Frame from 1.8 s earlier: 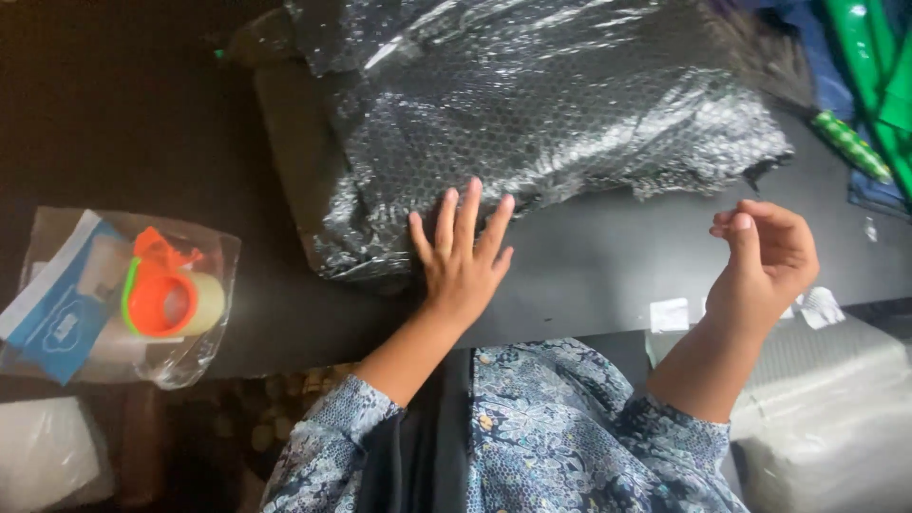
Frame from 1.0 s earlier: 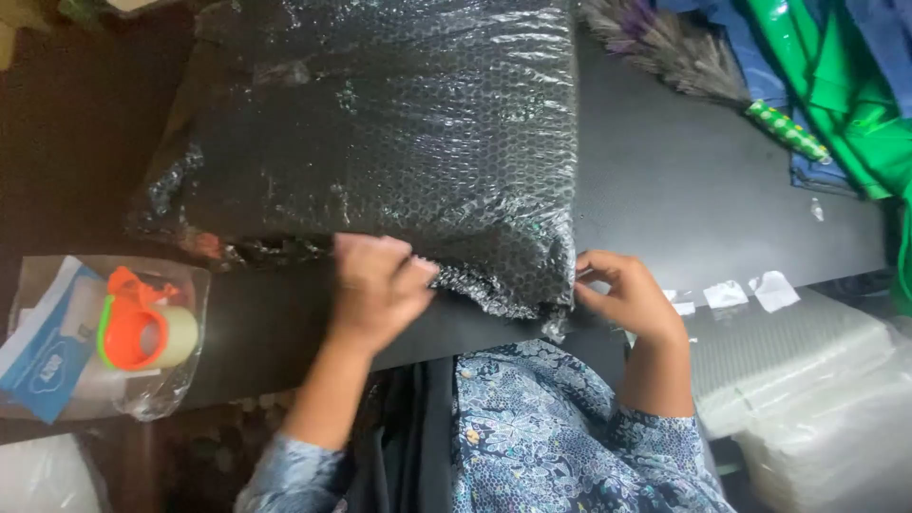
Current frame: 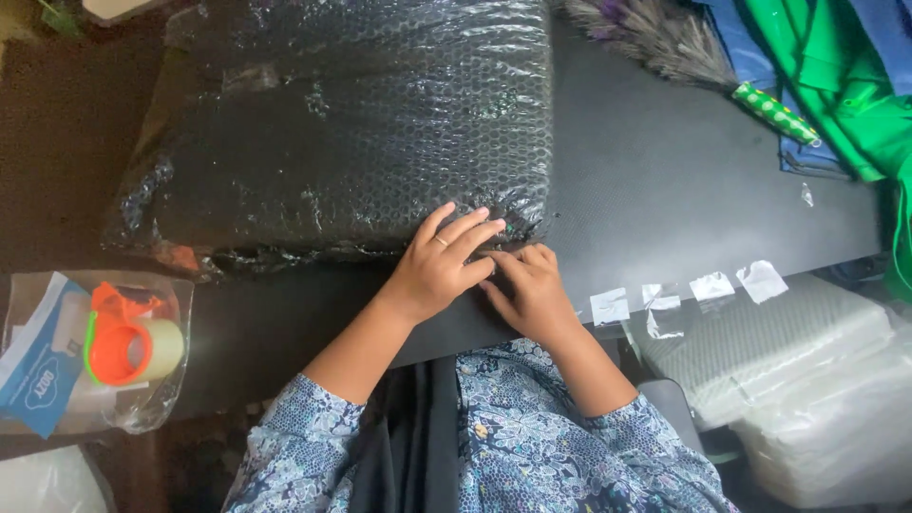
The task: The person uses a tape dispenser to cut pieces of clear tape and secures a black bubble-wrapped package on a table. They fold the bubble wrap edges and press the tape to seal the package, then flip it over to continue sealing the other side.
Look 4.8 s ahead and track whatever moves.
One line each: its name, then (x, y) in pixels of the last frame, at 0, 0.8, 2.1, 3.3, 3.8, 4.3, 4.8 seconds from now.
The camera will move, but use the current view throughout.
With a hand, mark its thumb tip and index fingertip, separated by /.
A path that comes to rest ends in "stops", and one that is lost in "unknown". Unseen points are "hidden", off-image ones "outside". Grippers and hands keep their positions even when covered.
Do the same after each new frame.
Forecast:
piece of clear tape: (761, 281) (761, 281) (759, 281) hidden hidden hidden (509, 240)
left hand: (498, 257)/(482, 265) (498, 250)/(495, 236) (570, 313)/(565, 271) (564, 309)/(547, 298) (551, 315)/(563, 292) (552, 321)/(550, 319) (527, 333)/(520, 330)
right hand: (487, 286)/(487, 254) (511, 248)/(530, 261) (775, 287)/(778, 299) (493, 224)/(508, 242) (488, 232)/(520, 186) (506, 242)/(511, 187) (612, 206)/(605, 155)

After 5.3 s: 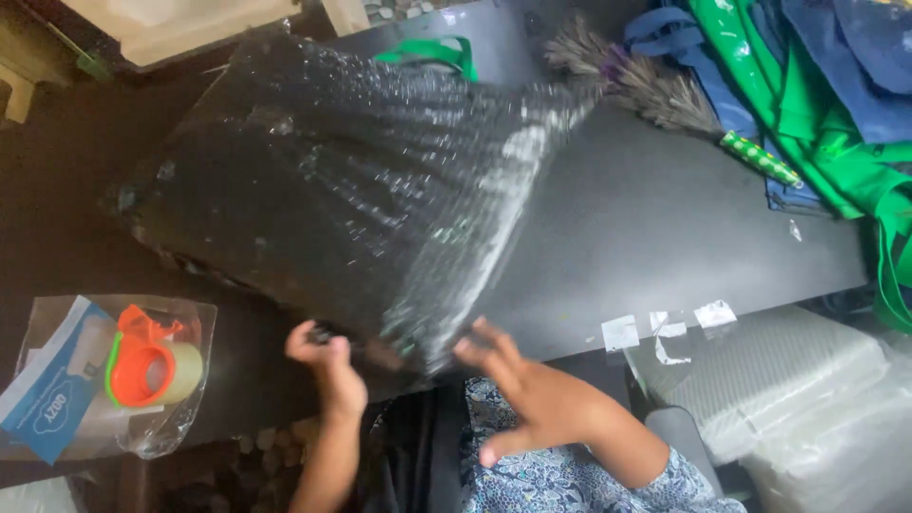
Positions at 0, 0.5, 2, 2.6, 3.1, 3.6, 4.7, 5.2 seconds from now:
black bubble-wrapped package: (356, 192) (332, 205) (377, 189) (366, 171) (362, 164) (362, 162) (384, 211) (379, 214)
green tote bag with handle: (432, 56) (435, 63) (517, 284) (413, 330) (414, 331) (413, 329) (446, 382) (446, 382)
left hand: (340, 344)/(313, 326) (449, 397)/(353, 356) (364, 330)/(360, 303) (264, 307)/(180, 278) (273, 315)/(186, 280) (239, 291)/(180, 277) (479, 317)/(461, 246) (477, 315)/(460, 245)
right hand: (484, 440)/(469, 338) (516, 132)/(528, 128) (395, 408)/(371, 365) (532, 179)/(554, 133) (534, 181)/(541, 167) (532, 149)/(551, 130) (470, 146)/(483, 152) (474, 160)/(481, 155)

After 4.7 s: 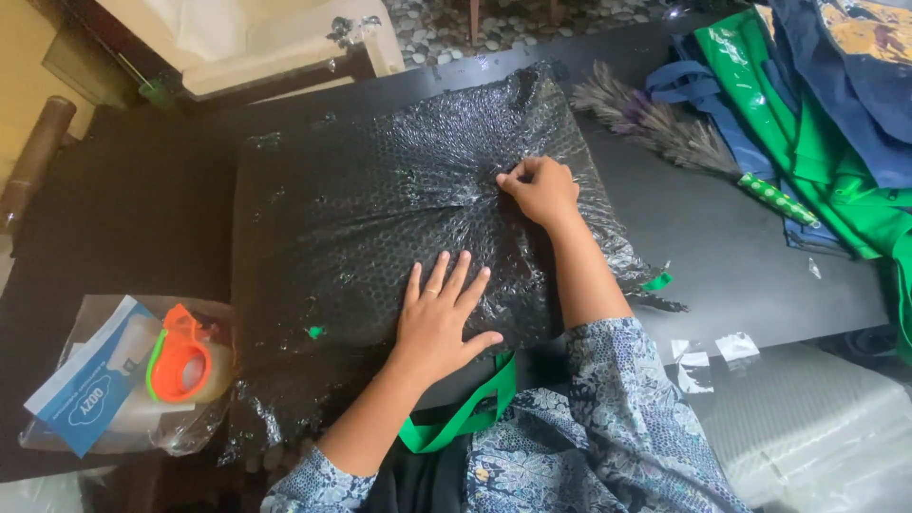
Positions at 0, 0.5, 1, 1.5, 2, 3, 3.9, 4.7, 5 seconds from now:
green tote bag with handle: (463, 410) (463, 410) (463, 410) (463, 410) (463, 410) (463, 410) (445, 416) (479, 301) (463, 292)
left hand: (502, 338)/(487, 270) (499, 337)/(487, 269) (495, 324)/(484, 267) (494, 321)/(485, 266) (496, 323)/(485, 266) (458, 341)/(470, 321) (409, 312)/(422, 303) (426, 330)/(435, 322) (383, 302)/(396, 303)
right hand: (498, 180)/(510, 187) (501, 193)/(508, 189) (453, 239)/(499, 193) (452, 236)/(498, 190) (461, 235)/(489, 189) (512, 313)/(501, 298) (488, 405)/(487, 394) (480, 254)/(488, 247) (500, 295)/(507, 258)

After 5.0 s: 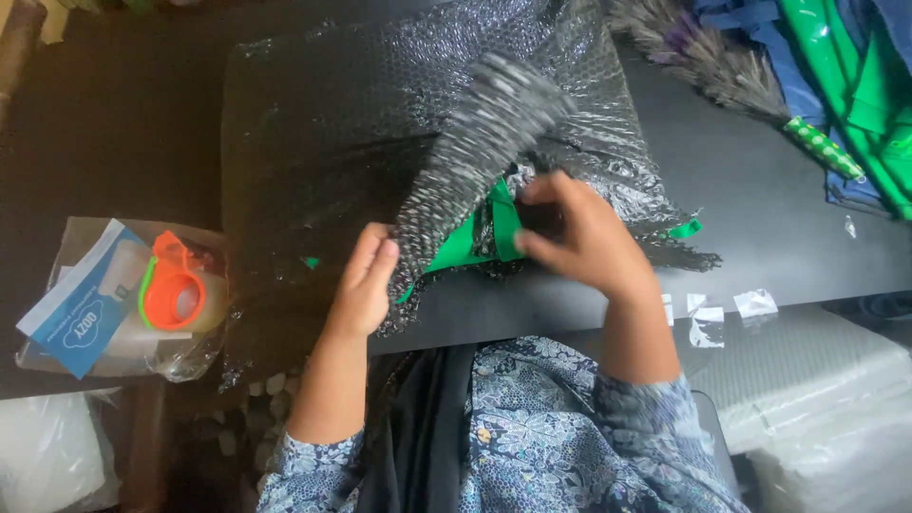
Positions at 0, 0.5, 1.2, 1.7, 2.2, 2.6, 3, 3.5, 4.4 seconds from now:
black bubble-wrapped package: (425, 164) (433, 164) (438, 170) (446, 172) (441, 168) (437, 164) (432, 158) (432, 155) (434, 163)
left hand: (390, 242)/(404, 243) (420, 261)/(405, 231) (469, 309)/(472, 309) (490, 292)/(486, 298) (482, 291)/(499, 281) (485, 297)/(503, 280) (482, 320)/(493, 309) (413, 310)/(411, 336) (424, 287)/(423, 292)
right hand: (518, 241)/(530, 200) (609, 208)/(606, 207) (525, 296)/(512, 283) (503, 310)/(516, 262) (522, 271)/(533, 264) (611, 264)/(620, 256) (504, 295)/(505, 272) (505, 280)/(504, 263) (502, 277)/(504, 252)

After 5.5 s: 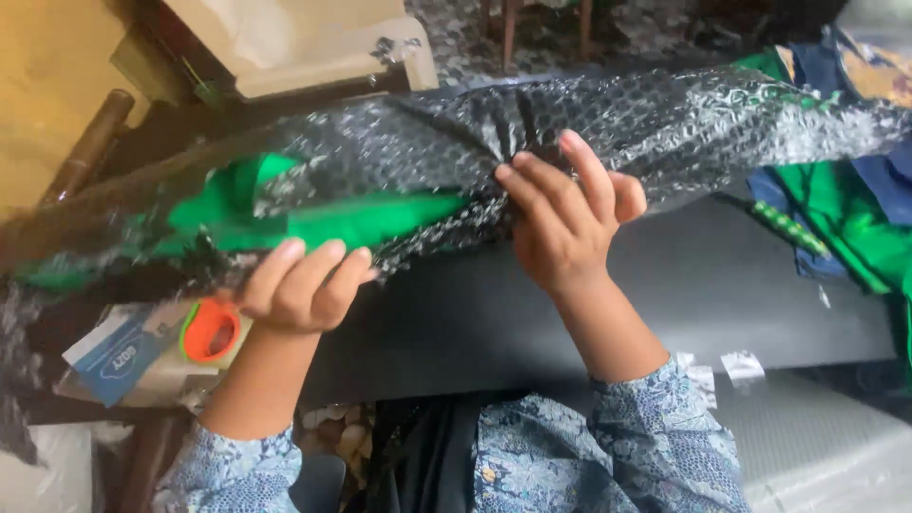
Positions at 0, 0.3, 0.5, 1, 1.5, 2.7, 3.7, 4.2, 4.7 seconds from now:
black bubble-wrapped package: (428, 178) (401, 128) (401, 115) (396, 110) (408, 123) (470, 217) (467, 220) stops
green tote bag with handle: (321, 217) (207, 160) (41, 151) (45, 137) (84, 138) hidden hidden hidden hidden
left hand: (375, 273)/(355, 247) (353, 127)/(351, 159) (356, 114)/(365, 118) (344, 111)/(363, 109) (356, 125)/(370, 100) (472, 314)/(476, 314) (468, 309)/(472, 313) (472, 311)/(476, 312) (472, 312)/(478, 309)
right hand: (542, 204)/(497, 172) (525, 144)/(494, 125) (496, 144)/(486, 114) (400, 149)/(416, 125) (427, 124)/(424, 102) (525, 309)/(532, 299) (759, 374)/(761, 383) (519, 343)/(526, 349) (492, 312)/(495, 316)

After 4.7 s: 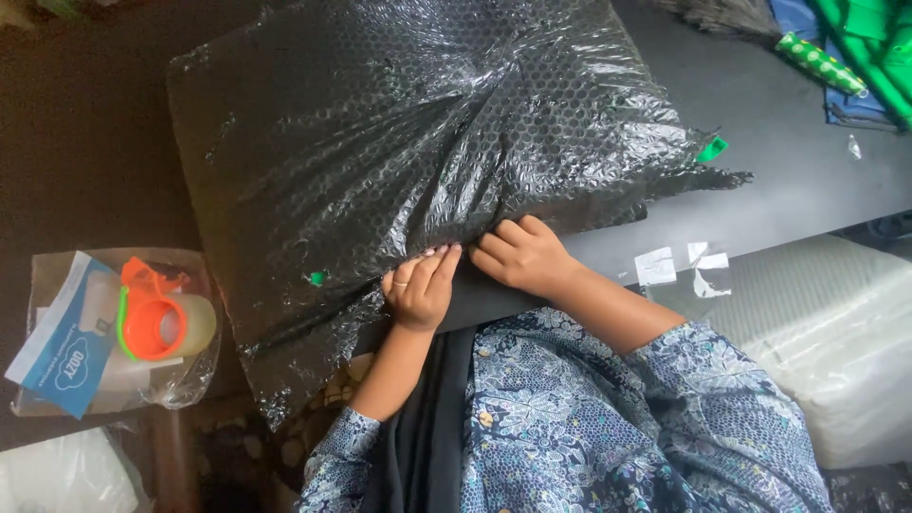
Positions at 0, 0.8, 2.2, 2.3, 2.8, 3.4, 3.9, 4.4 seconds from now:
black bubble-wrapped package: (413, 135) (413, 135) (412, 135) (412, 131) (410, 135) (446, 105) (439, 90) (453, 95)
left hand: (451, 255)/(457, 249) (455, 252)/(459, 252) (465, 276)/(459, 241) (465, 308)/(455, 269) (274, 308)/(237, 288) (365, 308)/(347, 274) (402, 312)/(390, 320) (384, 315)/(392, 279)
right hand: (474, 250)/(479, 252) (479, 231)/(495, 244) (470, 279)/(467, 223) (472, 285)/(466, 232) (474, 281)/(470, 276) (429, 313)/(406, 285) (445, 292)/(424, 262) (561, 225)/(568, 202)

